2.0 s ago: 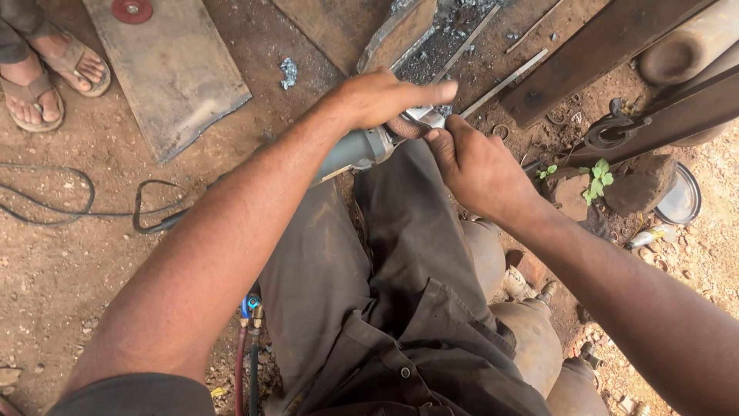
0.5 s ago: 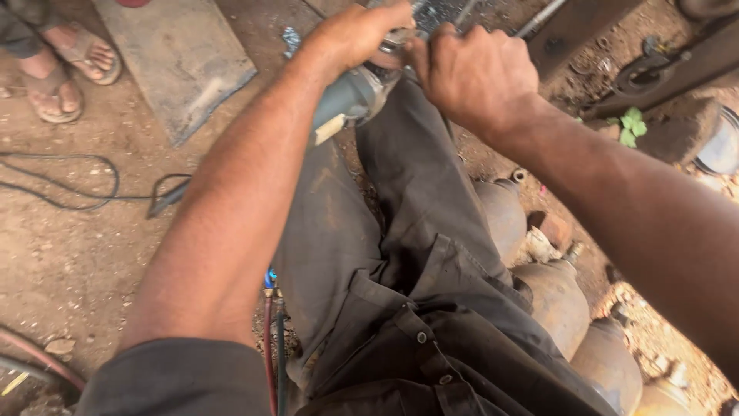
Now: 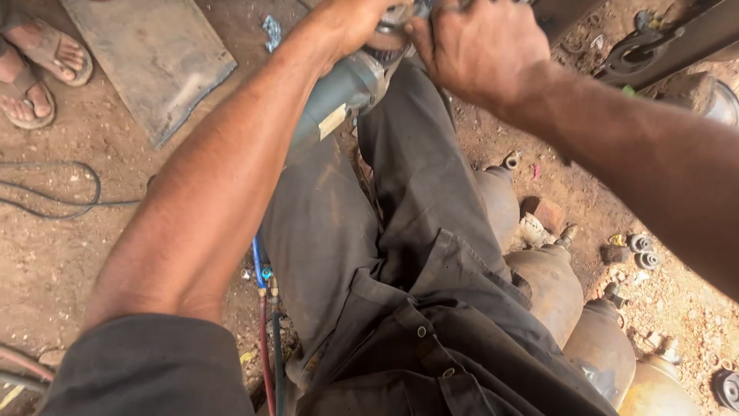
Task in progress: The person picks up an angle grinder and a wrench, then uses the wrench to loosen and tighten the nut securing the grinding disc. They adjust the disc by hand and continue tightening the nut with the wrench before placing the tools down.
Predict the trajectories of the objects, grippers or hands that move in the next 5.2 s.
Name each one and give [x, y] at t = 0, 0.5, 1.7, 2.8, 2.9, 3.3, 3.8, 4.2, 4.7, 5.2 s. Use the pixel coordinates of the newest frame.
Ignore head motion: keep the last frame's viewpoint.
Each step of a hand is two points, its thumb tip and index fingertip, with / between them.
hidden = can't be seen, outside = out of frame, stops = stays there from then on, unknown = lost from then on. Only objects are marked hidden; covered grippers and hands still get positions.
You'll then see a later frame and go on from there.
blue-grey angle grinder: [329, 102] [325, 95] [322, 109] [312, 109] [313, 106] [322, 109] stops
silver adjustable wrench: [413, 14] [414, 6] [407, 40] [420, 34] [418, 23] [409, 53] [418, 43] [412, 39] [424, 32] [421, 30]
left hand: outside/[405, 19] outside/[419, 13] outside/[394, 31] [423, 14]/[403, 54] [418, 7]/[405, 51] [421, 7]/[409, 45] [421, 15]/[417, 29] [413, 10]/[411, 31] [417, 8]/[411, 25] [415, 5]/[413, 16]
right hand: [410, 27]/[455, 28] [425, 38]/[451, 18] [408, 58]/[445, 56] [471, 36]/[465, 21] [470, 37]/[464, 19] [444, 97]/[450, 71] [458, 69]/[455, 37] [452, 69]/[452, 42] [449, 90]/[458, 43] [457, 80]/[458, 38]

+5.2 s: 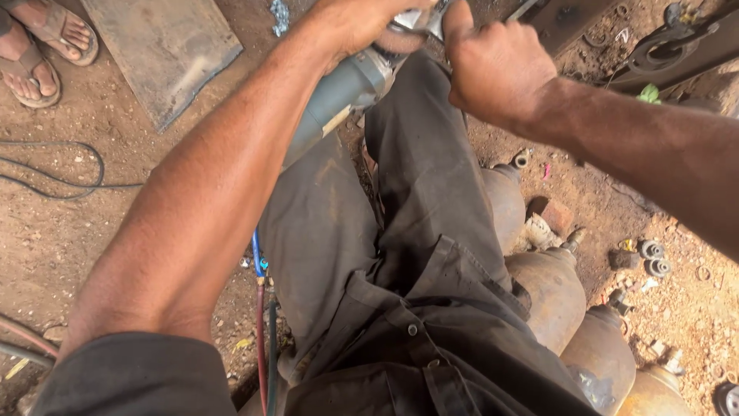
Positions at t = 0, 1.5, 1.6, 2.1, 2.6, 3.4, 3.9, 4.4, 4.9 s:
blue-grey angle grinder: [328, 103] [310, 114] [301, 122] [292, 122] [260, 16] [276, 70] [303, 1] [303, 10] [258, 53]
silver adjustable wrench: [433, 23] [425, 61] [415, 66] [405, 63] outside [357, 5] outside outside outside
left hand: outside/[425, 8] [395, 57]/[396, 54] [378, 111]/[395, 54] [360, 105]/[365, 80] outside [326, 33]/outside [324, 41]/outside [325, 49]/outside [308, 33]/outside
right hand: [468, 78]/[471, 33] [430, 80]/[443, 58] [417, 80]/[430, 62] [399, 71]/[412, 68] outside outside outside outside outside

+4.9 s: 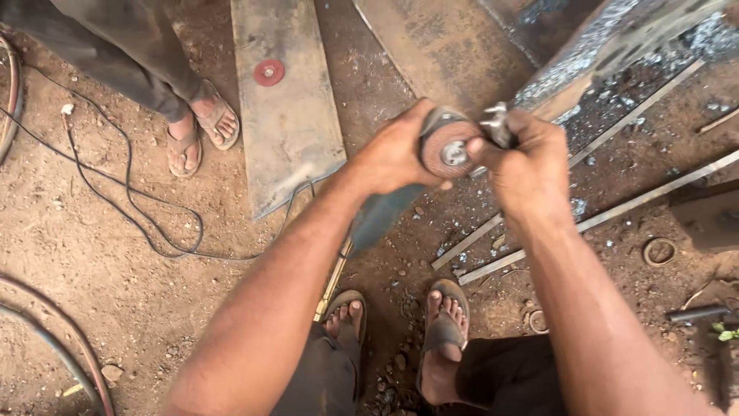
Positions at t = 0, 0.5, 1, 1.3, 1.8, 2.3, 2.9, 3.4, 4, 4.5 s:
blue-grey angle grinder: [393, 199] [382, 191] [378, 197] [385, 198] [410, 129] [403, 126] stops
silver adjustable wrench: [500, 133] [480, 130] [473, 137] [491, 167] [480, 118] [435, 140] [447, 130] [431, 142] [449, 134] [451, 134]
left hand: [450, 193]/[443, 120] [439, 158]/[411, 76] [432, 160]/[403, 87] [440, 160]/[410, 97] [426, 153]/[398, 100] [404, 154]/[394, 109] [409, 162]/[394, 107] [403, 154]/[396, 110] [403, 152]/[393, 112] [397, 155]/[392, 105]
right hand: [470, 147]/[471, 133] [445, 107]/[456, 101] [446, 96]/[455, 98] [454, 113]/[474, 117] [443, 113]/[471, 98] [427, 153]/[451, 101] [420, 132]/[451, 100] [413, 147]/[442, 105] [424, 137]/[449, 104] [413, 141]/[442, 122]

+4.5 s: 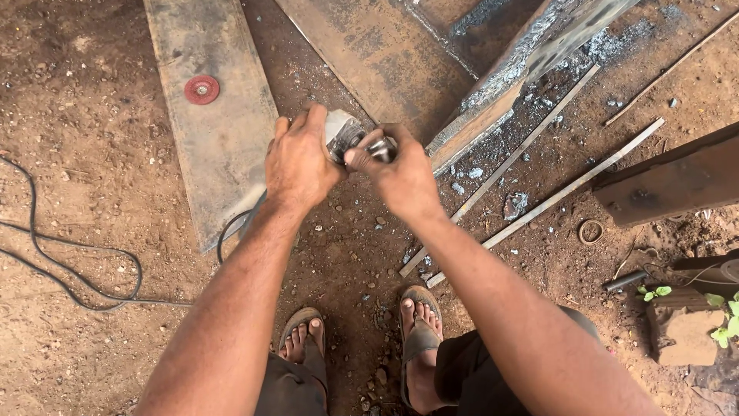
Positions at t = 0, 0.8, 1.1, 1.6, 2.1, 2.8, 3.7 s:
blue-grey angle grinder: [337, 139] [247, 227] [233, 297] [279, 305] [329, 313] [336, 270] [336, 270]
silver adjustable wrench: [382, 149] [412, 268] [391, 278] [387, 277] [399, 280] [375, 261] [375, 261]
left hand: [332, 173]/[320, 124] [314, 227]/[318, 189] [225, 328]/[229, 299] [196, 411]/[189, 374] [360, 289]/[344, 245] [306, 185]/[303, 186] [280, 210]/[266, 217]
right hand: [347, 159]/[372, 137] [379, 240]/[386, 247] [373, 276]/[377, 274] [370, 254]/[376, 252] [399, 260]/[408, 256] [467, 189]/[457, 194] [430, 205]/[438, 213]

